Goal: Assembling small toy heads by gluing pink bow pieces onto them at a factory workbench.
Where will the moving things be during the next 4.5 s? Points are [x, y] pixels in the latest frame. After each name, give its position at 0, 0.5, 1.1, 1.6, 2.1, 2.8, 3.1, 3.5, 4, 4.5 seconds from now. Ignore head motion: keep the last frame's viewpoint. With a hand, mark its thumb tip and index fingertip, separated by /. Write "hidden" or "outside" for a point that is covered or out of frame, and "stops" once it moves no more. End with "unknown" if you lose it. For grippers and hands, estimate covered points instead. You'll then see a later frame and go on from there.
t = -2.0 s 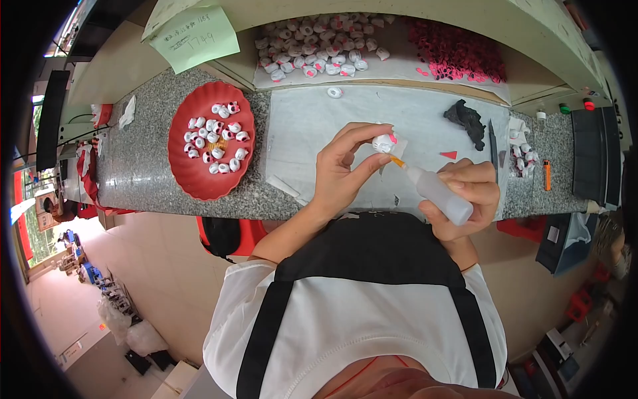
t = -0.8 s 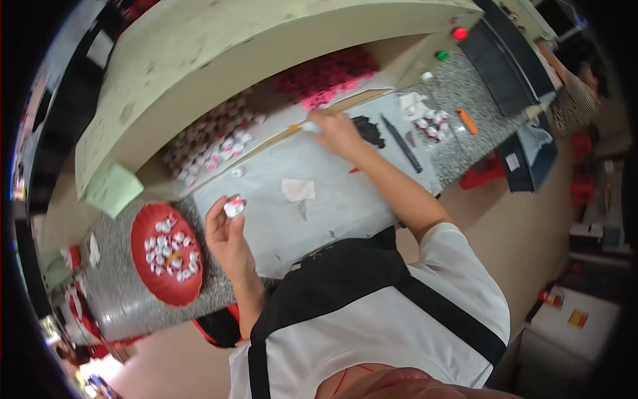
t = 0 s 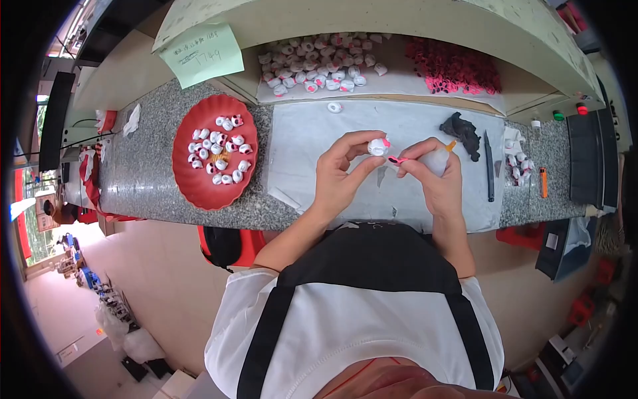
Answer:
translucent glue bottle with orange nozzle: [434, 162] [425, 157] [413, 166] [414, 165] [412, 168] [415, 167] [401, 145] [420, 159] [402, 181] [398, 185]
white toy head with pink bow: [379, 147] [382, 154] [382, 166] [383, 163] [382, 164] [379, 165] [347, 144] [350, 151] [354, 162] [356, 159]
small pink and black toy piece: [396, 161] [385, 160] hidden hidden hidden hidden [353, 150] [357, 157] hidden hidden
small white tissue: [381, 146] [381, 146] [381, 146] [381, 146] [381, 146] [381, 146] [383, 153] [382, 156] [364, 160] [365, 163]
left hand: [380, 161]/[377, 133] [381, 166]/[382, 142] [377, 178]/[379, 156] [376, 177]/[381, 153] [376, 177]/[380, 154] [372, 175]/[376, 153] [346, 155]/[346, 135] [347, 162]/[345, 141] [357, 170]/[352, 147] [360, 168]/[357, 145]
right hand: [407, 163]/[409, 156] [395, 161]/[400, 156] [384, 178]/[383, 150] [387, 176]/[384, 152] [385, 175]/[382, 152] [387, 177]/[383, 154] [390, 148]/[390, 133] [388, 154]/[388, 147] [374, 166]/[381, 158] [376, 170]/[376, 159]

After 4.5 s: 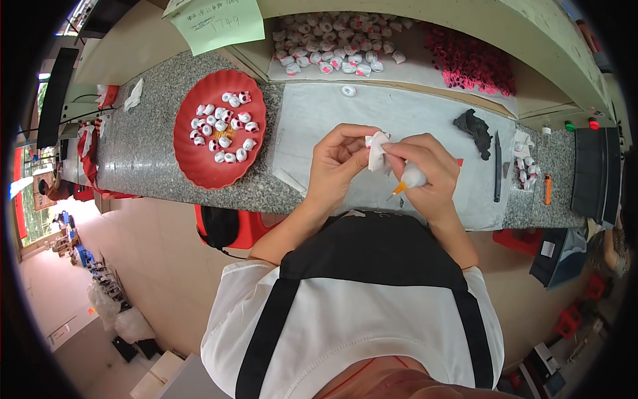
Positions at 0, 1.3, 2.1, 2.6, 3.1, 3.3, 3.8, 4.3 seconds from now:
translucent glue bottle with orange nozzle: [413, 176] [423, 145] [464, 194] [455, 197] [459, 197] [457, 199] [453, 198] [452, 195]
white toy head with pink bow: [348, 91] [342, 90] [396, 137] stops
small white tissue: [379, 151] [414, 133] stops
left hand: [375, 154]/[373, 131] [342, 97]/[342, 84] [391, 151]/[389, 118] [391, 156]/[391, 122] [390, 155]/[390, 121] [393, 157]/[394, 124] [396, 161]/[399, 131] [392, 159]/[396, 131]
right hand: [391, 158]/[393, 147] [421, 153]/[421, 129] [443, 207]/[482, 186] [432, 211]/[471, 188] [435, 209]/[476, 191] [434, 209]/[474, 192] [429, 209]/[469, 191] [424, 197]/[468, 187]

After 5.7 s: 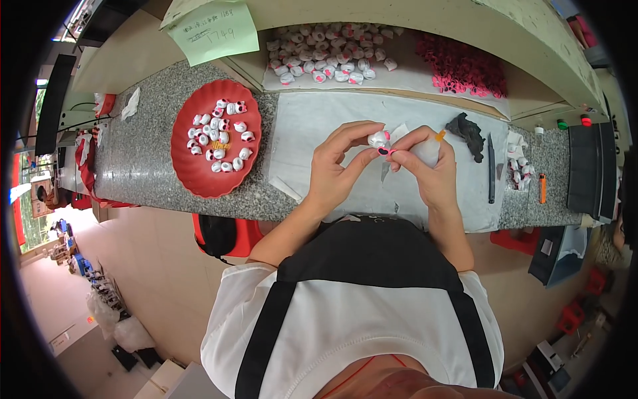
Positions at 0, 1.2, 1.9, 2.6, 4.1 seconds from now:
translucent glue bottle with orange nozzle: [427, 151] [422, 159] [421, 163] [420, 165] hidden
white toy head with pink bow: [379, 140] [389, 159] [385, 162] [381, 159] [381, 168]
left hand: [377, 153]/[379, 126] [380, 171]/[384, 149] [380, 174]/[382, 152] [376, 168]/[376, 150] [379, 184]/[379, 165]
right hand: [398, 155]/[402, 149] [392, 172]/[392, 150] [393, 173]/[391, 150] [392, 169]/[388, 150] [388, 176]/[382, 154]

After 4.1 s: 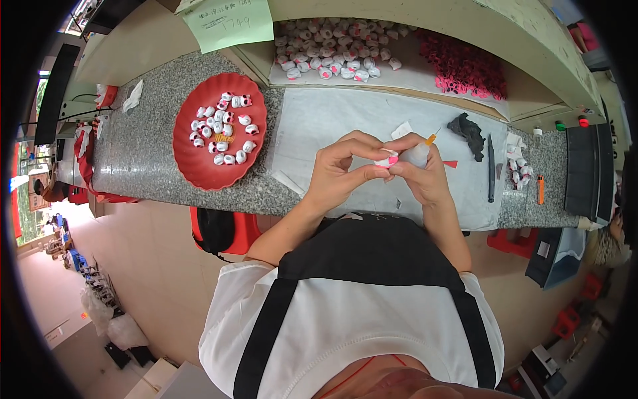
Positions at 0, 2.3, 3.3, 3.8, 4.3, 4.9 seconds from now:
translucent glue bottle with orange nozzle: hidden [371, 134] [439, 181] [426, 165] [410, 162] [427, 172]
white toy head with pink bow: hidden hidden [383, 143] [376, 137] [370, 143] [366, 147]
left hand: [383, 175]/[384, 155] [360, 63]/[364, 54] [377, 147]/[380, 133] [370, 142]/[370, 127] [365, 149]/[366, 127] [364, 156]/[362, 129]
right hand: [393, 167]/[387, 146] [369, 142]/[376, 116] [434, 190]/[439, 166] [421, 175]/[424, 149] [407, 173]/[408, 147] [425, 182]/[432, 164]

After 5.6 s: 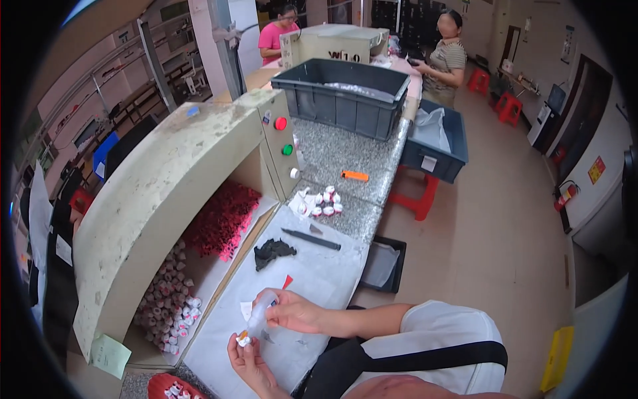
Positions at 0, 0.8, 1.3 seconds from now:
translucent glue bottle with orange nozzle: [261, 312] [278, 313] [277, 332]
right hand: [267, 315]/[257, 306] [278, 317]/[274, 297] [280, 346]/[276, 319]

